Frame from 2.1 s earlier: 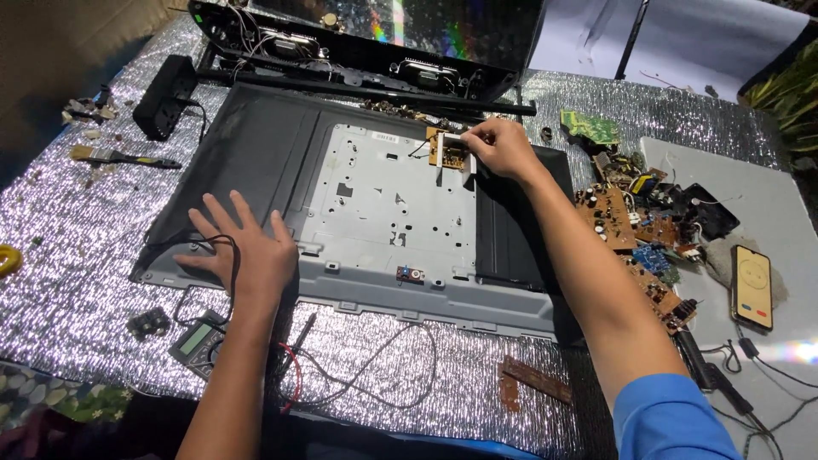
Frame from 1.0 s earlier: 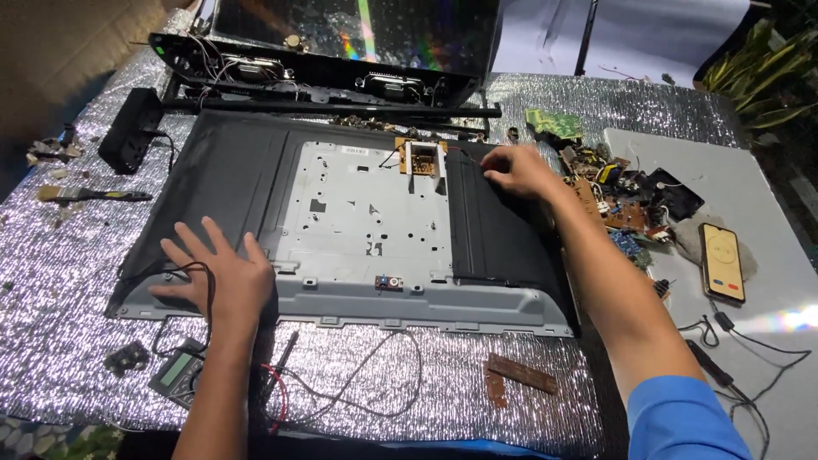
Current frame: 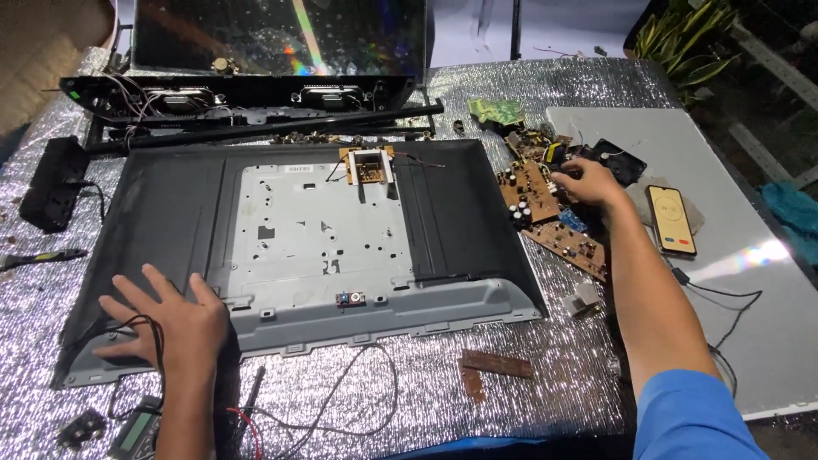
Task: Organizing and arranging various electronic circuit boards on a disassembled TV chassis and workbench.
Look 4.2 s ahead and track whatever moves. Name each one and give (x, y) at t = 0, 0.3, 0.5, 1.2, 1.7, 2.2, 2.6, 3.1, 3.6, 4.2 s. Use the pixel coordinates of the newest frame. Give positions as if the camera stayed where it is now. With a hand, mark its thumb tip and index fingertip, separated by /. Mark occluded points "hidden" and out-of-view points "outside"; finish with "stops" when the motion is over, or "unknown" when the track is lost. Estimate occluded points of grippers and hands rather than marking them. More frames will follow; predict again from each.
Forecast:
green circuit board with black components: (497, 112) (497, 112) (497, 112) (495, 117) (513, 110) (486, 163) (483, 168) (462, 170) (461, 168) (452, 172)
right hand: (551, 175)/(563, 167) (546, 160)/(553, 154) (525, 138)/(544, 114) (516, 120)/(518, 114) (553, 106)/(551, 103) (526, 168)/(519, 175) (527, 180)/(521, 184) (508, 184)/(502, 195) (477, 188)/(483, 154) (465, 187)/(473, 154)

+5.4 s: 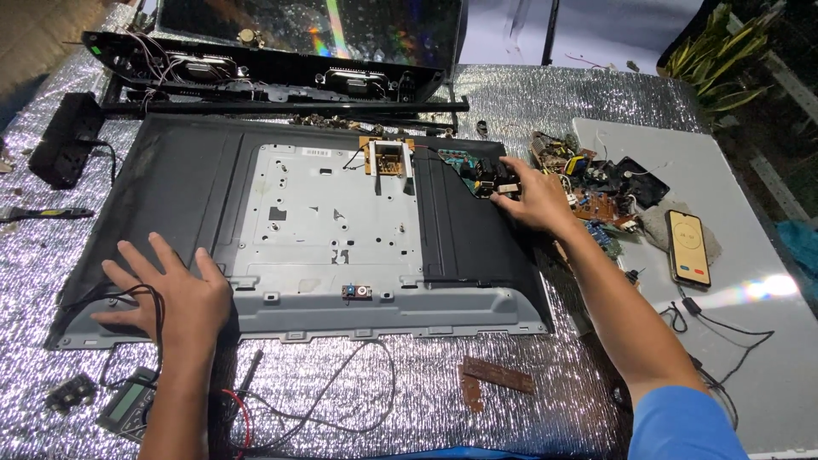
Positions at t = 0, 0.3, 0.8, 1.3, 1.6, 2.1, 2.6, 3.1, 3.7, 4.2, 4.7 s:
green circuit board with black components: (478, 174) (476, 172) (480, 173) (467, 175) (468, 175) (467, 174) (465, 172) stops
right hand: (494, 198)/(504, 157) (491, 195)/(501, 156) (503, 204)/(508, 162) (502, 203)/(497, 171) (501, 202)/(496, 170) (500, 202)/(495, 172) (508, 205)/(498, 170) (493, 203)/(488, 173) (493, 200)/(489, 172) (494, 200)/(490, 173) (496, 199)/(492, 178)

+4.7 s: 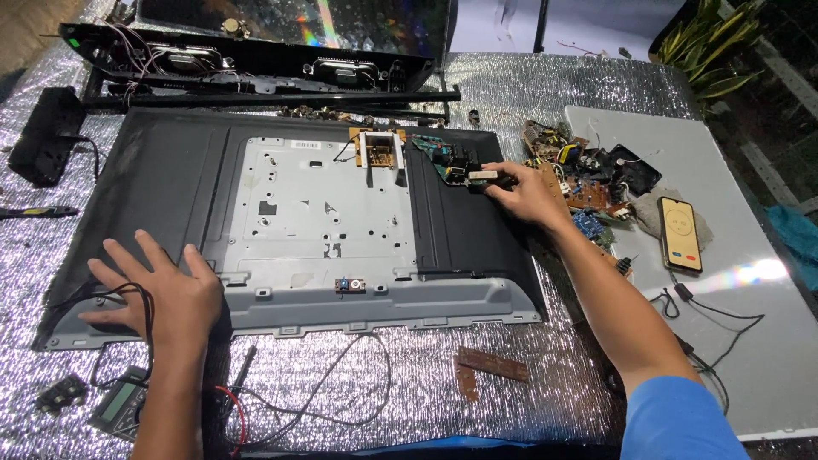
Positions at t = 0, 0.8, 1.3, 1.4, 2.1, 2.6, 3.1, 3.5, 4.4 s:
brown rectangular circuit board with capacitors: (550, 183) (550, 183) (550, 183) (550, 183) (544, 196) (565, 176) (545, 193) (392, 348) (324, 200)
left hand: (186, 251)/(133, 235) (186, 252)/(134, 236) (187, 252)/(134, 235) (187, 252)/(134, 235) (187, 248)/(132, 235) (198, 271)/(152, 253) (290, 439)/(269, 402) (339, 399)/(341, 352) (283, 416)/(284, 378)
right hand: (489, 189)/(485, 169) (488, 189)/(484, 166) (486, 190)/(483, 167) (485, 190)/(483, 165) (567, 197)/(570, 191) (590, 185)/(589, 185) (587, 195)/(578, 194) (427, 312)/(422, 323) (354, 232)/(339, 181)

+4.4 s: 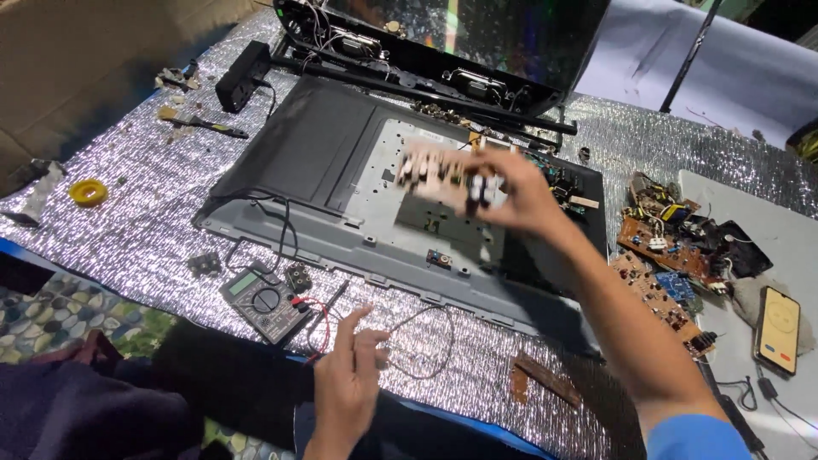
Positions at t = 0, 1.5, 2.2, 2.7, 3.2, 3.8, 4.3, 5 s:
brown rectangular circuit board with capacitors: (447, 178) (404, 160) (403, 162) (402, 164) (409, 165) stops
left hand: (368, 337)/(373, 311) (346, 412)/(315, 406) stops
right hand: (465, 211)/(468, 165) (413, 191)/(426, 160) (413, 190)/(420, 163) (418, 188)/(420, 161) (474, 141)/(469, 143) (469, 136)/(468, 143) (463, 145)/(463, 151) (469, 149)/(474, 160)

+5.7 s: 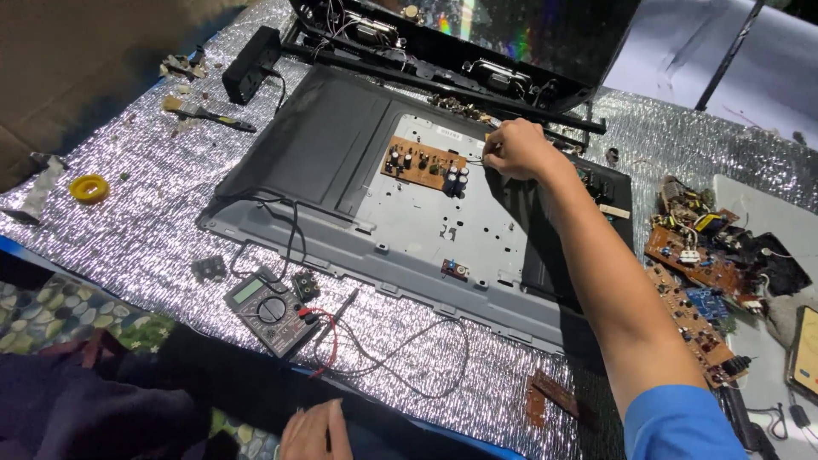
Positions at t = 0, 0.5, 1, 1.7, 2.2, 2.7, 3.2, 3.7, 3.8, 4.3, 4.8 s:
left hand: (332, 403)/(342, 405) (463, 180)/(431, 179) (455, 189)/(446, 170) (465, 176)/(448, 176) (461, 182)/(448, 182) (457, 187)/(440, 181) (447, 244)/(425, 259) unknown
right hand: (487, 156)/(487, 160) (489, 159)/(488, 154) (485, 156)/(486, 155) (484, 160)/(484, 158) (482, 163)/(481, 160) (480, 160)/(477, 154) (465, 183)/(456, 160) (457, 190)/(454, 166) (456, 191)/(454, 168) (453, 192)/(453, 168) (472, 165)/(472, 139)

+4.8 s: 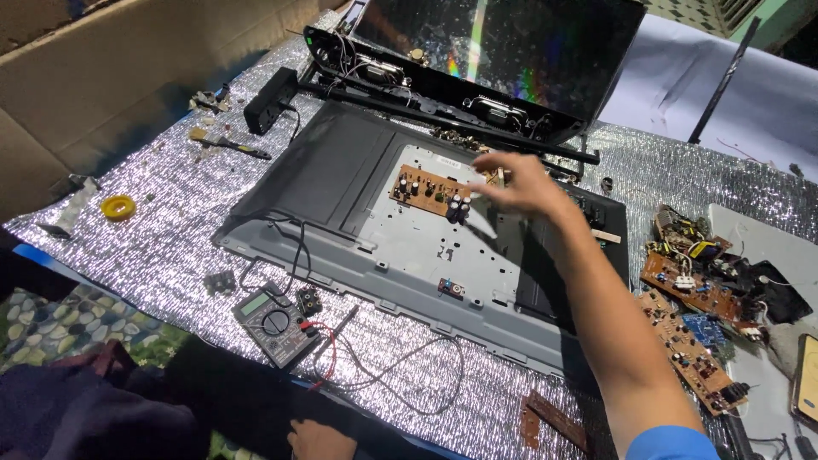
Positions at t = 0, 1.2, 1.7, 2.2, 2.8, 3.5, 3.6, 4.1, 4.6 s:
small orange circuit board with two metal heatsinks: (498, 176) (508, 183) stops
green circuit board with black components: (585, 221) (585, 221) (585, 221) (585, 221) (565, 199) (557, 192) (555, 191) (549, 186) (549, 186)
left hand: (347, 437)/(309, 434) (345, 432)/(313, 436) (346, 435)/(328, 448) (347, 425)/(333, 439) (337, 431)/(333, 442) (349, 429)/(332, 454) stops
right hand: (468, 192)/(469, 168) (527, 223)/(518, 170) (521, 217)/(521, 167) (578, 174)/(572, 153) (553, 208)/(562, 177) (522, 219)/(519, 165) (520, 216)/(518, 165) (521, 213)/(522, 164) (525, 218)/(525, 166)

